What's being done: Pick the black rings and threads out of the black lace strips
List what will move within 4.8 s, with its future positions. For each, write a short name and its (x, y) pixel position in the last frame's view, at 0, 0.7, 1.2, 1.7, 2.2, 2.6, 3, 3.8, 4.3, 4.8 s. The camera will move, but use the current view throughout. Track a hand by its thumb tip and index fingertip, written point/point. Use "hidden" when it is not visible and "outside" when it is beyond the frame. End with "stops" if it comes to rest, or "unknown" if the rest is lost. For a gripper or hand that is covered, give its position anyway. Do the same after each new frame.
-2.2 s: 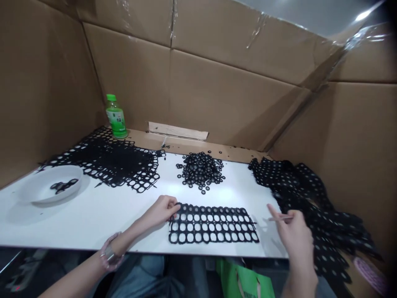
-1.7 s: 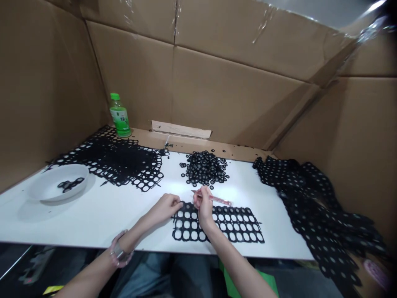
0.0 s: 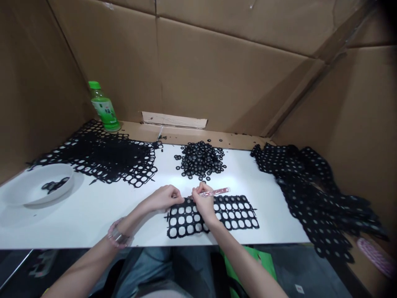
pink pointed picking tool: (212, 193) (204, 194) (218, 192) (215, 192) (207, 194) (222, 193) (220, 192) (225, 192) (224, 191) (216, 194)
left hand: (184, 200)/(179, 205) (183, 198)/(177, 204) (186, 193)/(183, 202) (189, 198)/(185, 204) (188, 199)/(186, 204) (190, 196)/(189, 204) (194, 199)/(190, 202) (196, 196)/(192, 202) (200, 196)/(195, 202) (200, 197)/(196, 203)
right hand: (194, 189)/(200, 195) (189, 195)/(194, 200) (200, 187)/(207, 193) (199, 191)/(204, 197) (193, 193)/(199, 199) (204, 189)/(211, 195) (203, 192)/(208, 197) (208, 190)/(214, 195) (208, 191)/(214, 196) (205, 192)/(209, 197)

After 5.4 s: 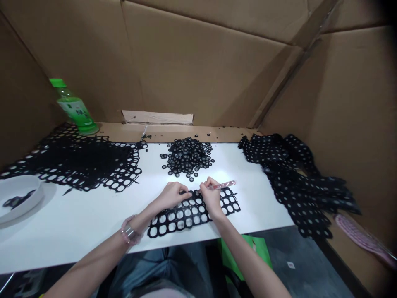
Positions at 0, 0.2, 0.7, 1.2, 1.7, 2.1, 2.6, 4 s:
pink pointed picking tool: (219, 186) (216, 186) (209, 187) (221, 185) (220, 185) (215, 185) (219, 181) (225, 181)
left hand: (193, 193)/(187, 199) (192, 193)/(186, 200) (191, 193)/(186, 200) (194, 189)/(193, 194) (196, 192)/(194, 194) (195, 192)/(195, 196) (191, 187)/(191, 193) (200, 187)/(196, 191)
right hand: (202, 185)/(207, 189) (201, 186)/(206, 190) (196, 187)/(202, 192) (205, 183)/(211, 189) (206, 184)/(210, 189) (202, 185)/(208, 190) (203, 181)/(208, 186) (211, 176)/(217, 182)

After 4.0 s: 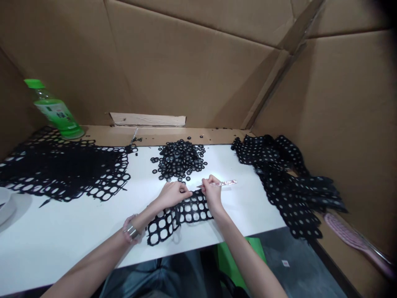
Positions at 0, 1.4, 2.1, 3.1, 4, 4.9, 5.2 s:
black lace strip with rings: (184, 210) (182, 211) (181, 212) (180, 211) (180, 212) (198, 213) (212, 213)
pink pointed picking tool: (217, 185) (219, 185) (213, 185) (216, 184) (218, 184) (228, 257) (293, 228)
left hand: (192, 192)/(188, 196) (196, 191)/(188, 198) (194, 192)/(188, 198) (193, 190)/(189, 197) (194, 191)/(188, 197) (184, 167)/(185, 164) (172, 181)/(171, 178)
right hand: (203, 180)/(209, 186) (204, 182)/(211, 187) (200, 187)/(204, 191) (203, 183)/(207, 187) (203, 180)/(209, 187) (191, 250)/(208, 222) (236, 215)/(249, 211)

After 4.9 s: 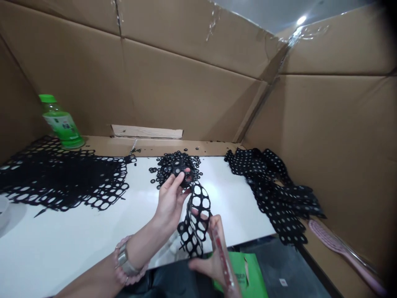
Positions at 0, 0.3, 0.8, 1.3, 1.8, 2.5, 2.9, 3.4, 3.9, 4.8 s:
black lace strip with rings: (195, 217) (208, 216) (180, 207) (183, 207) (182, 207) (177, 207) (183, 208) (184, 210) (185, 205) (153, 225)
pink pointed picking tool: (222, 257) (275, 227) (208, 182) (170, 198) (168, 202) (189, 195) (180, 212) (189, 212) (208, 201) (202, 218)
left hand: (184, 175)/(184, 173) (174, 187)/(172, 185) (150, 211)/(140, 220) (143, 208)/(132, 219) (141, 208)/(133, 220) (145, 201)/(139, 211) (157, 192)/(152, 198) (164, 191)/(161, 202) (175, 158)/(175, 159) (167, 193)/(164, 193)
right hand: (189, 252)/(205, 226) (229, 218)/(240, 215) (202, 171)/(192, 176) (150, 200)/(160, 203) (147, 203)/(156, 207) (174, 181)/(168, 189) (160, 196)/(174, 199) (170, 197)/(184, 203) (193, 185)/(205, 193) (171, 200)/(192, 204)

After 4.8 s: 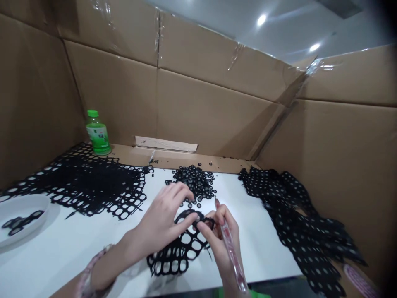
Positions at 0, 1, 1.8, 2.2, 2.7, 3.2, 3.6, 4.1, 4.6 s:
black lace strip with rings: (182, 247) (196, 252) (192, 245) (197, 251) (197, 253) (195, 250) (200, 246) (201, 250) (204, 260)
pink pointed picking tool: (231, 247) (236, 243) (226, 244) (235, 240) (234, 240) (231, 245) (240, 245) (239, 247) (236, 252)
left hand: (194, 214)/(190, 213) (198, 188)/(198, 185) (200, 212)/(192, 225) (188, 180)/(186, 186) (197, 191)/(196, 201) (202, 220)/(198, 223) (190, 189)/(187, 200) (202, 200)/(201, 206) (214, 232)/(205, 239)
right hand: (199, 222)/(218, 228) (211, 221)/(225, 229) (207, 222)/(220, 229) (212, 225)/(220, 228) (214, 223)/(224, 225) (209, 225)/(220, 228) (221, 226)/(228, 231) (216, 228)/(224, 231) (212, 231)/(227, 234)

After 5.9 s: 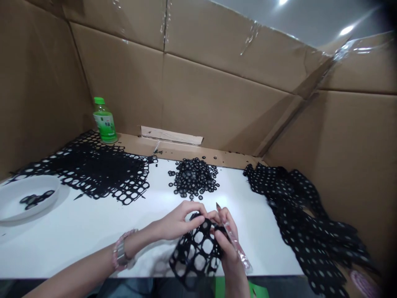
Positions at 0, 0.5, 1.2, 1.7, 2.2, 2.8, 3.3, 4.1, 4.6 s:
black lace strip with rings: (197, 247) (195, 235) (195, 239) (196, 244) (199, 235) (200, 254) (192, 246) (197, 247) (202, 244)
pink pointed picking tool: (233, 237) (230, 238) (230, 234) (234, 238) (232, 240) (234, 241) (228, 237) (223, 233) (228, 227)
left hand: (205, 217)/(205, 222) (205, 219)/(205, 218) (194, 177)/(196, 174) (205, 217)/(202, 219) (208, 221)/(206, 224) (188, 183)/(191, 182) (203, 216)/(205, 219) (203, 218)/(204, 221) (186, 176)/(190, 178)
right hand: (221, 231)/(224, 225) (205, 218)/(220, 224) (210, 217)/(219, 221) (211, 219)/(223, 223) (212, 219)/(225, 225) (213, 222)/(227, 228) (207, 221)/(224, 225) (207, 220)/(219, 224) (215, 225)/(225, 227)

